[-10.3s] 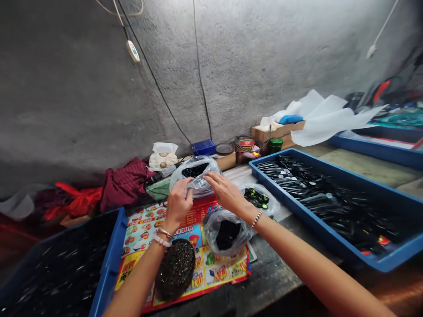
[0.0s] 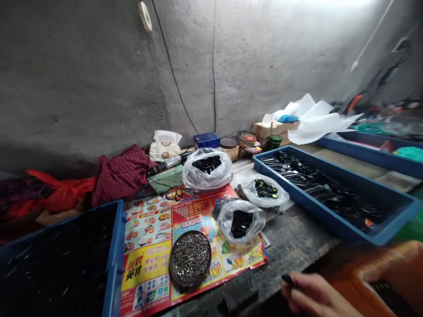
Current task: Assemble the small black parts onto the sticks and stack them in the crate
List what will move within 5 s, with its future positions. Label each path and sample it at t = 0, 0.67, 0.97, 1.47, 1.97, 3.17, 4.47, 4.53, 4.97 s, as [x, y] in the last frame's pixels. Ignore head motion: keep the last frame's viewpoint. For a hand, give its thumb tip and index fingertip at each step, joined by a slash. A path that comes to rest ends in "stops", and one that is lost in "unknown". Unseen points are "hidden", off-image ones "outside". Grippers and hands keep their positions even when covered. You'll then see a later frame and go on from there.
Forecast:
black stick with round head: hidden hidden hidden [248, 159] [332, 223] [389, 294] outside outside outside
black plastic stick: hidden [193, 181] [188, 185] [171, 175] [244, 171] [280, 170] outside outside outside

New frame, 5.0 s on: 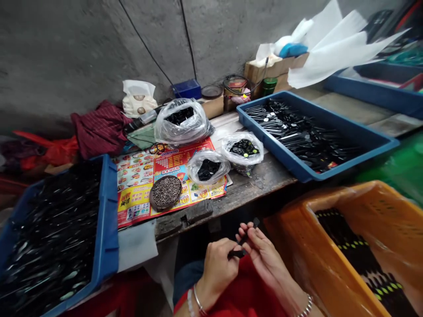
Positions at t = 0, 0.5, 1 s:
black stick with round head: [248, 233] [221, 206] [213, 197]
black plastic stick: [236, 254] [206, 224] [191, 212]
left hand: [236, 250]/[243, 259] [204, 234]/[212, 225] [205, 217]/[204, 216]
right hand: [249, 229]/[249, 226] [215, 210]/[215, 215] [208, 201]/[212, 210]

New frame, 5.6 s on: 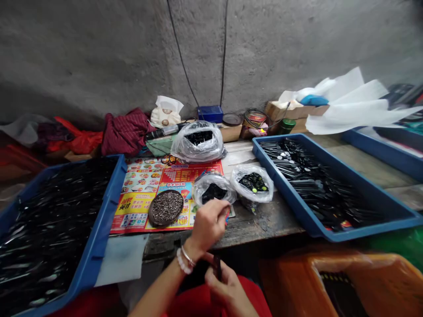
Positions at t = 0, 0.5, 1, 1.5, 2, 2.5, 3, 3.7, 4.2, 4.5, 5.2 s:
black stick with round head: [217, 268] [233, 280] [236, 283] [236, 271] [234, 268] [236, 274] [245, 279] [246, 271] [241, 277] [241, 281] [237, 290]
black plastic stick: hidden hidden hidden [207, 234] [213, 245] [217, 248] [221, 251] [229, 260] [226, 267] [237, 286] [232, 289]
left hand: [224, 209]/[231, 206] [212, 199]/[216, 199] [210, 197]/[216, 194] [221, 242]/[223, 240] [224, 253]/[226, 253] [224, 255]/[230, 257] [232, 259]/[234, 253] [232, 268]/[227, 261] [234, 277]/[232, 269] [230, 271]/[229, 270] [226, 274]/[226, 273]
right hand: [207, 275]/[199, 261] [231, 272]/[216, 264] [235, 275]/[223, 268] [234, 265]/[226, 261] [233, 266]/[227, 261] [234, 267]/[227, 264] [236, 262]/[232, 270] [242, 258]/[235, 256] [236, 266]/[230, 261] [235, 263]/[229, 271] [231, 275]/[224, 283]

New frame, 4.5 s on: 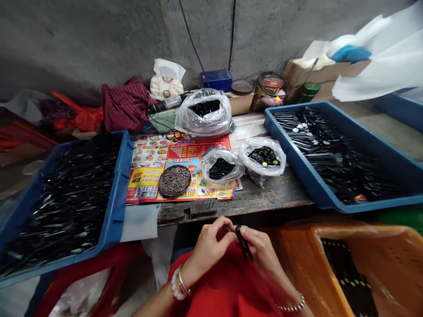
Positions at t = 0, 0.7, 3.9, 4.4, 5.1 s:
black stick with round head: [245, 242] [242, 249] [241, 249] [234, 244] [237, 243]
left hand: [236, 234]/[235, 233] [232, 236]/[231, 235] [222, 222]/[234, 220] [220, 229]/[225, 229] [228, 233]/[235, 236]
right hand: [241, 228]/[234, 234] [236, 237]/[229, 243] [238, 246]/[232, 248] [231, 238]/[227, 247] [234, 237]/[231, 252]

